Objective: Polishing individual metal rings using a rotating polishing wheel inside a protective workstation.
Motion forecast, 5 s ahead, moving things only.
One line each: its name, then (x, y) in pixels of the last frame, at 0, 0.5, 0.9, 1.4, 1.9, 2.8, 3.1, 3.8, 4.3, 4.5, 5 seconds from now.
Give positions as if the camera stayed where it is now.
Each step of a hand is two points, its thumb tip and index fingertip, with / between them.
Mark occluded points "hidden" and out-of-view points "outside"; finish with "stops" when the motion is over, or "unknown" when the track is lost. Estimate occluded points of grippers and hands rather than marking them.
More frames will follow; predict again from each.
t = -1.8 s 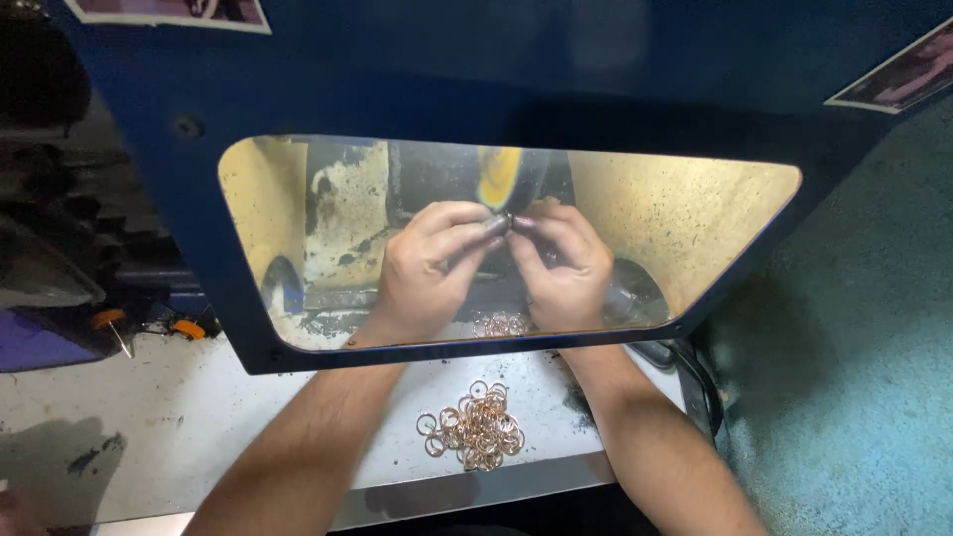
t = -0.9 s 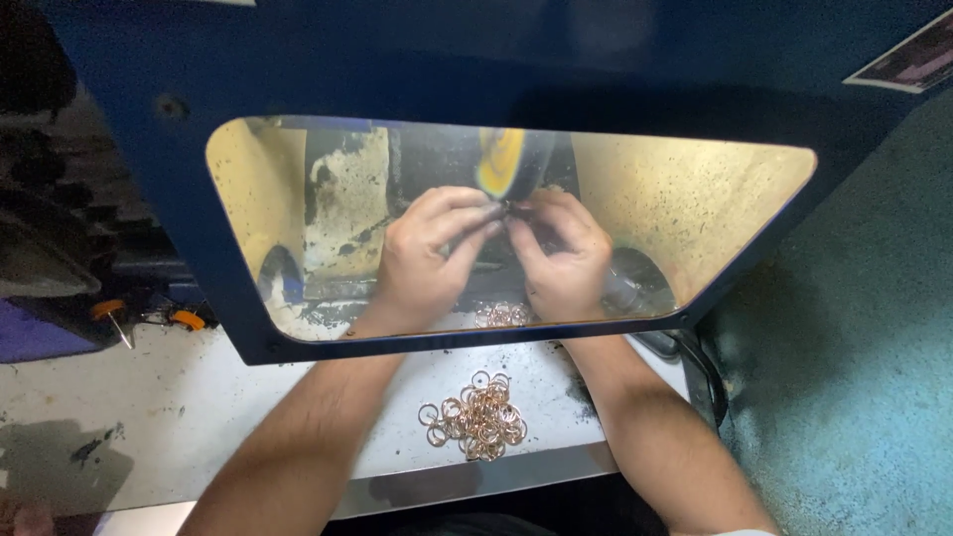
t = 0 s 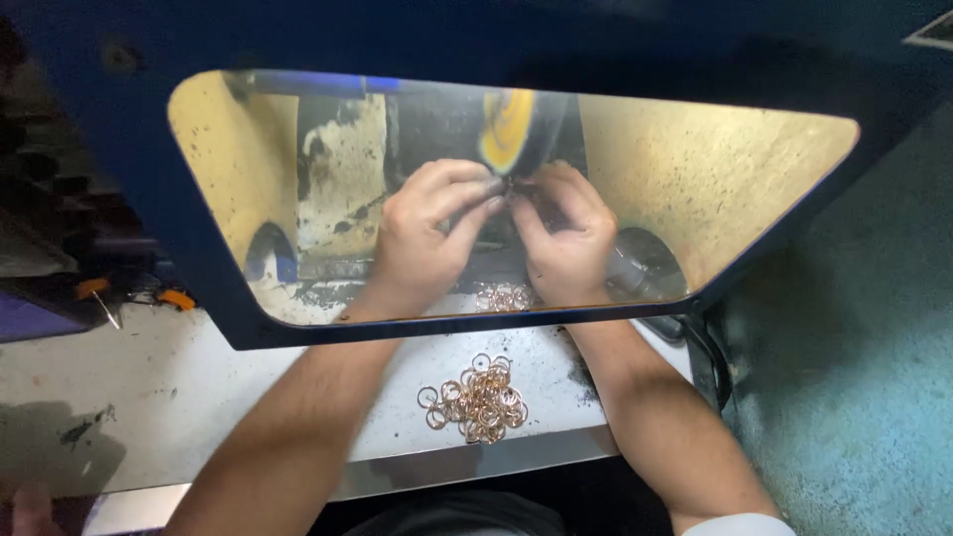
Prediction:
rose-gold metal ring: (508, 185) (506, 181) (504, 181) (509, 181) (507, 183) (508, 187) (514, 185) (514, 180) (511, 183) (505, 250) hidden
left hand: (496, 194)/(502, 195) (495, 190)/(499, 196) (493, 188)/(498, 193) (493, 190)/(501, 191) (493, 191)/(501, 190) (492, 194)/(502, 195) (502, 197)/(508, 196) (501, 195)/(503, 181) (498, 198)/(498, 187) (489, 194)/(493, 188) (483, 185)/(487, 180)
right hand: (513, 187)/(514, 179) (509, 186)/(513, 179) (511, 185)/(513, 176) (512, 183)/(515, 179) (509, 186)/(514, 176) (513, 187)/(515, 181) (520, 191)/(521, 182) (515, 191)/(520, 175) (519, 189)/(522, 185) (509, 263)/(510, 250) (528, 339)/(528, 322)

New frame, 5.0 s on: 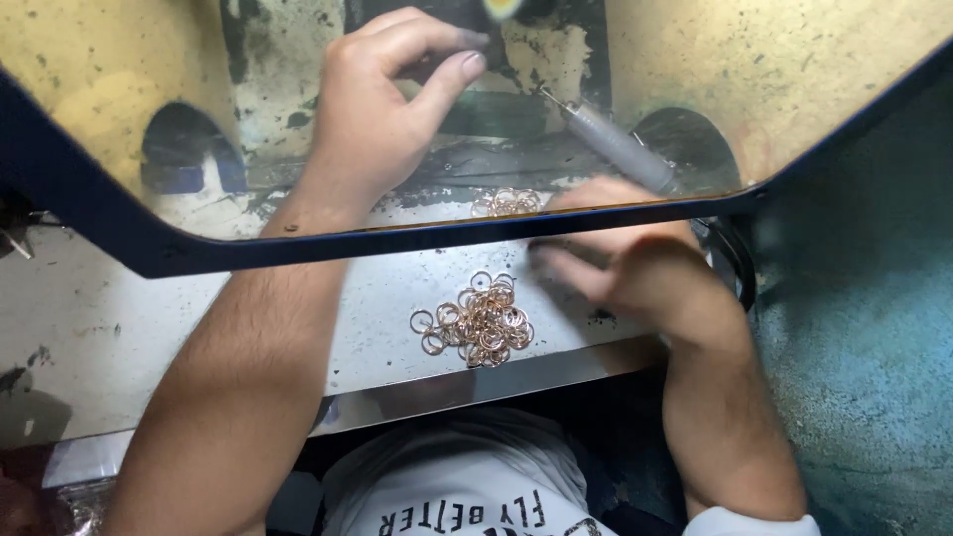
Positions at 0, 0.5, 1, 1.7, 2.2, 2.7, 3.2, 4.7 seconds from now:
rose-gold metal ring: hidden hidden (429, 24) (417, 23) (462, 63) (487, 93) (496, 76) (515, 48)
green polishing compound block: (493, 115) (493, 115) (493, 115) (496, 36) (487, 114) (485, 120) (485, 120) hidden
left hand: (479, 55)/(484, 47) (476, 53)/(481, 47) (438, 42)/(427, 32) (437, 51)/(419, 31) (471, 87)/(461, 65) (481, 98)/(476, 81) (487, 86)/(488, 63) (507, 51)/(506, 48)
right hand: (535, 256)/(535, 236) (492, 238)/(489, 233) (477, 80)/(472, 34) (481, 68)/(519, 41) (463, 115)/(474, 74) (496, 88)/(504, 71) (509, 77)/(508, 56) (506, 64)/(503, 55)

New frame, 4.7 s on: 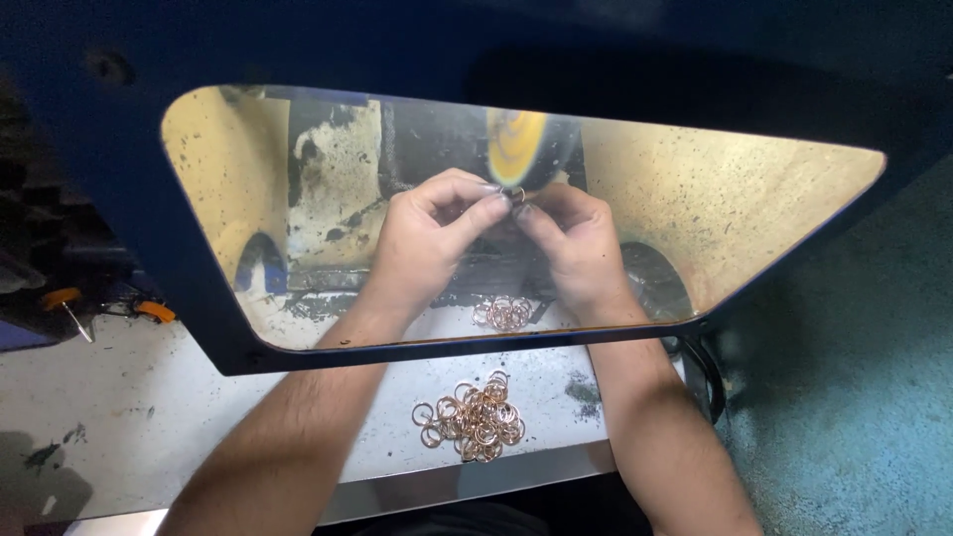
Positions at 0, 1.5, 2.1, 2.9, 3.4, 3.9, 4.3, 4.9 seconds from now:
rose-gold metal ring: (515, 197) (507, 195) (507, 200) (500, 193) (498, 188) (504, 198) stops
left hand: (510, 200)/(509, 197) (494, 187)/(501, 188) (493, 197)/(503, 198) stops
right hand: (508, 207)/(506, 200) (511, 201)/(499, 199) (489, 214)/(494, 208) (501, 198)/(500, 193) (492, 204)/(492, 200) (501, 200)/(497, 192) (507, 190)/(495, 193) (502, 191)/(484, 192)

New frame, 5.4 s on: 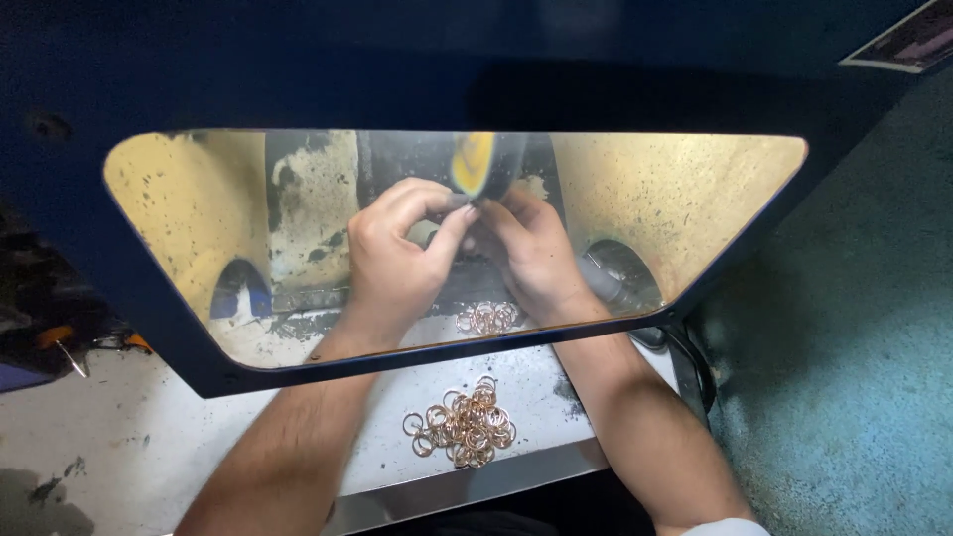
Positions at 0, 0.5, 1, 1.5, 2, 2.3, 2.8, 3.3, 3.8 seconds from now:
rose-gold metal ring: (475, 204) (474, 203) (494, 231) (476, 210) (474, 218) (476, 211) (468, 209) (469, 195) (479, 201)
left hand: (467, 204)/(469, 209) (465, 205)/(467, 210) (486, 237)/(487, 242) (471, 214)/(471, 215) (463, 215)/(459, 203) (473, 218)/(470, 214) (469, 220)/(459, 209) (472, 207)/(465, 206) (472, 200)/(479, 202)
right hand: (476, 203)/(457, 204) (477, 199)/(457, 203) (496, 223)/(493, 214) (476, 210)/(465, 210) (477, 221)/(482, 207) (479, 218)/(475, 204) (470, 206)/(467, 195) (481, 201)/(469, 197) (474, 209)/(468, 202)

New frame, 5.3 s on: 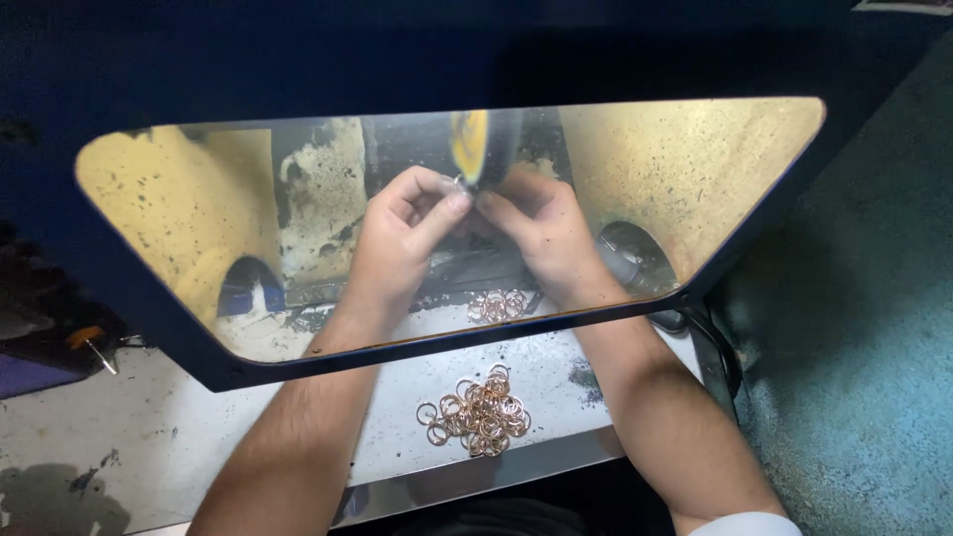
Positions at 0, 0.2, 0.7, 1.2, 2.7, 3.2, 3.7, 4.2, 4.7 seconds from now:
rose-gold metal ring: (468, 186) (477, 192) (469, 185) (466, 214) (479, 198) (467, 193) (474, 187) (475, 189) (479, 195)
left hand: (466, 193)/(463, 195) (474, 196)/(473, 201) (473, 196)/(468, 202) (470, 225)/(464, 231) (470, 205)/(470, 199) (459, 195)/(462, 196) (467, 188)/(469, 188) (470, 188)/(473, 192) (473, 200)/(467, 195)
right hand: (469, 188)/(458, 178) (478, 191)/(472, 175) (472, 191)/(468, 186) (472, 217)/(469, 213) (489, 188)/(485, 173) (471, 189)/(463, 186) (471, 183)/(457, 182) (475, 190)/(464, 186) (485, 195)/(482, 182)

